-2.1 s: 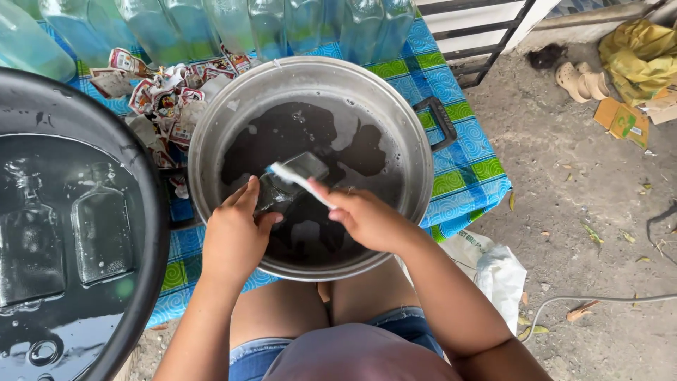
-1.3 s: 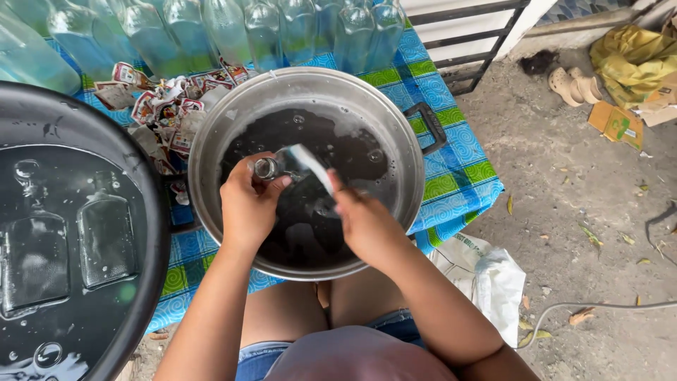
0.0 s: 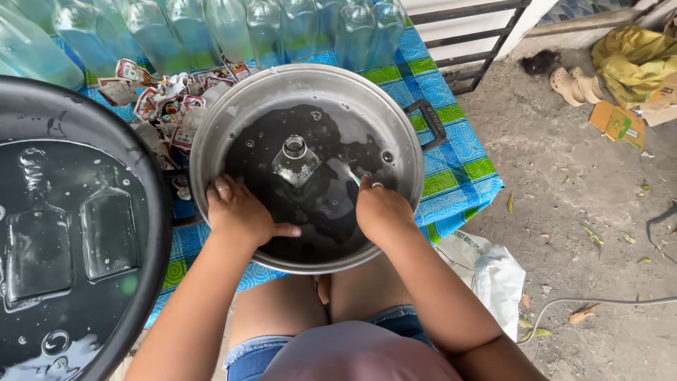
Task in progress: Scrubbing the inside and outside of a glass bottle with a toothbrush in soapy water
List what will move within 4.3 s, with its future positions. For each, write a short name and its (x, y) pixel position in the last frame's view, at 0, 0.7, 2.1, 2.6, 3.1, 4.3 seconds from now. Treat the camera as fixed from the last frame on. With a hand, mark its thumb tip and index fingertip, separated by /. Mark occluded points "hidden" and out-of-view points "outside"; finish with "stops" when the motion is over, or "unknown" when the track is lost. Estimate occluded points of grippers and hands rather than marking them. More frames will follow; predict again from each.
white and green toothbrush: (354, 177) (332, 184) (319, 191) (355, 197) (338, 170) (345, 167)
left hand: (299, 228)/(242, 182) (282, 139)/(286, 133) (266, 160)/(265, 157) (284, 149)/(287, 142) (300, 154)/(309, 138) (313, 160)/(315, 141)
right hand: (370, 200)/(369, 178) (359, 192)/(350, 181) (344, 196)/(345, 202) (378, 193)/(372, 193) (360, 175)/(355, 172) (374, 167)/(364, 168)

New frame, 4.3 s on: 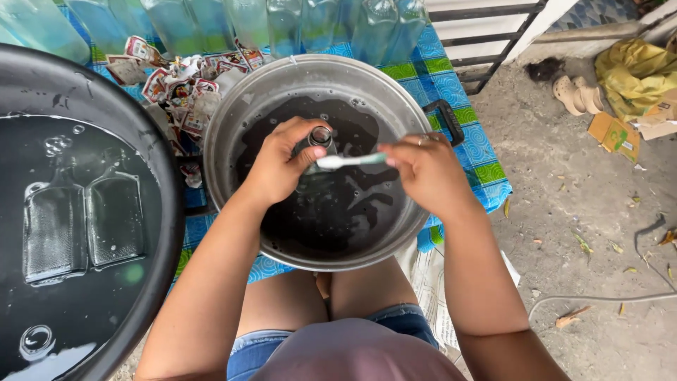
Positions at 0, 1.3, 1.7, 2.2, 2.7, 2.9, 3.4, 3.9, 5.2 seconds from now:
clear flat glass bottle: (316, 159) (308, 150) (320, 163) (316, 159) (287, 150) (289, 151) (299, 162) (303, 160) (299, 167)
white and green toothbrush: (358, 160) (352, 197) (345, 174) (344, 173) (357, 200) (334, 186) (336, 190) (331, 184) (335, 179)
left hand: (328, 150)/(330, 130) (323, 150)/(316, 119) (328, 157)/(335, 135) (321, 152)/(327, 130) (278, 117)/(281, 99) (278, 115)/(281, 99) (294, 126)/(296, 110) (307, 136)/(304, 113) (308, 144)/(304, 121)
right hand: (388, 162)/(378, 162) (367, 187)/(370, 190) (363, 169)/(362, 164) (363, 166)/(363, 161) (375, 194)/(377, 197) (354, 181)/(349, 176) (354, 178)/(352, 176) (351, 177)/(350, 178) (355, 173)/(352, 175)

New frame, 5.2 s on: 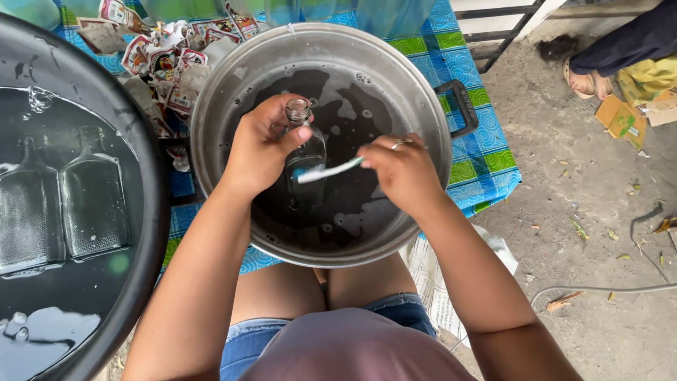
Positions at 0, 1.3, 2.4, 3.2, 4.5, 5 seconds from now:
clear flat glass bottle: (305, 155) (306, 154) (309, 154) (305, 158) (315, 173) (310, 153)
white and green toothbrush: (340, 168) (344, 183) (347, 185) (350, 153) (345, 179) (366, 189)
left hand: (313, 130)/(309, 104) (298, 117)/(307, 96) (317, 132)/(310, 104) (307, 132)/(298, 98) (319, 166)/(325, 137) (317, 129)/(304, 109)
right hand: (362, 162)/(358, 164) (361, 172)/(364, 174) (360, 167)/(363, 172) (369, 153)/(366, 147) (362, 176)/(362, 171) (385, 183)/(376, 187)

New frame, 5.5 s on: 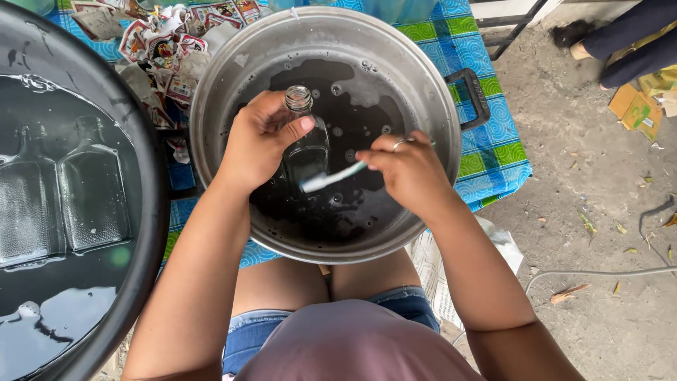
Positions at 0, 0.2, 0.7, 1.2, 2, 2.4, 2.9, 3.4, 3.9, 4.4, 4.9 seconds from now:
clear flat glass bottle: (306, 146) (307, 144) (302, 147) (289, 150) (301, 135) (294, 164) (301, 153) (310, 155) stops
white and green toothbrush: (343, 174) (341, 174) (335, 168) (337, 168) (382, 104) (360, 146) (336, 170) (350, 151) (359, 142) (333, 173) (355, 148)
left hand: (312, 121)/(305, 109) (311, 118)/(307, 106) (298, 109)/(305, 106) (302, 126)/(297, 119) (305, 154)/(295, 122) (286, 207)/(266, 160) (275, 197)/(258, 156) (306, 194)/(266, 157) stops
right hand: (369, 160)/(362, 161) (367, 157)/(361, 157) (362, 162)/(359, 159) (362, 158)/(359, 157) (404, 145)/(398, 123) (378, 172)/(364, 154) (364, 187)/(351, 174) (371, 181)/(363, 169) (372, 173)/(364, 163) (365, 189)/(348, 171) (374, 175)/(367, 162)

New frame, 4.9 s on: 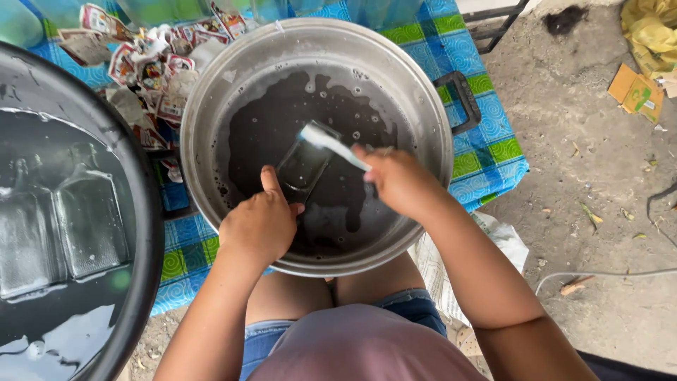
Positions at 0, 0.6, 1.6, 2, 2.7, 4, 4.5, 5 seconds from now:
clear flat glass bottle: (305, 165) (304, 161) (304, 155) (302, 154) (303, 154) (305, 155) (303, 153) (292, 148)
white and green toothbrush: (345, 152) (336, 163) (330, 171) (331, 192) (326, 185) (328, 167) (375, 129) (319, 176)
left hand: (296, 206)/(256, 171) (301, 189)/(261, 175) (292, 199)/(259, 189) (297, 201)/(259, 192) (294, 195)/(255, 187) (292, 202)/(258, 186) (292, 183)/(263, 177) (279, 198)/(243, 164)
right hand: (366, 178)/(358, 165) (361, 184)/(351, 171) (364, 187)/(349, 173) (362, 207)/(341, 190) (357, 200)/(338, 181) (360, 184)/(339, 159) (383, 161)/(388, 132) (359, 195)/(337, 169)

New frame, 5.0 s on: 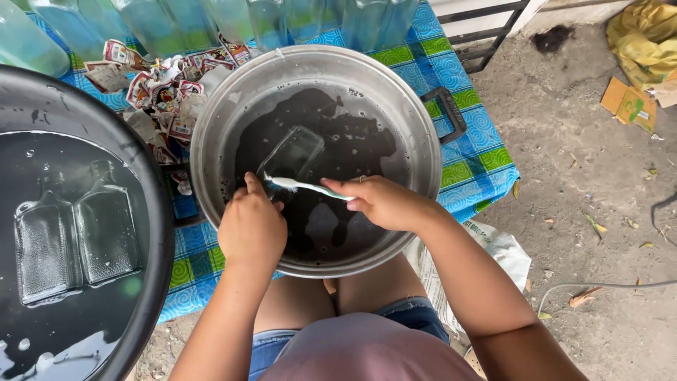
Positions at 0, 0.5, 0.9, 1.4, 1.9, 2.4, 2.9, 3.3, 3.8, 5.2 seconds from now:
clear flat glass bottle: (290, 162) (292, 167) (302, 172) (304, 171) (298, 169) stops
white and green toothbrush: (314, 187) (341, 156) (325, 181) (354, 153) (317, 184) (347, 157) (320, 187) (342, 159) (320, 187) (326, 181)
left hand: (278, 209)/(245, 178) (285, 209)/(250, 179) (289, 213)/(257, 183) (294, 200)/(261, 182) (284, 212)/(246, 177) (298, 213)/(252, 188) (296, 200)/(255, 190) (297, 200)/(255, 189) (298, 201)/(257, 190) (293, 207)/(254, 182)
right hand: (352, 204)/(330, 180) (359, 183)/(348, 164) (350, 196)/(339, 180) (368, 182)/(363, 157) (351, 200)/(331, 175) (365, 188)/(348, 162) (354, 203)/(332, 177) (359, 193)/(342, 166) (353, 200)/(335, 178) (353, 200)/(335, 173)

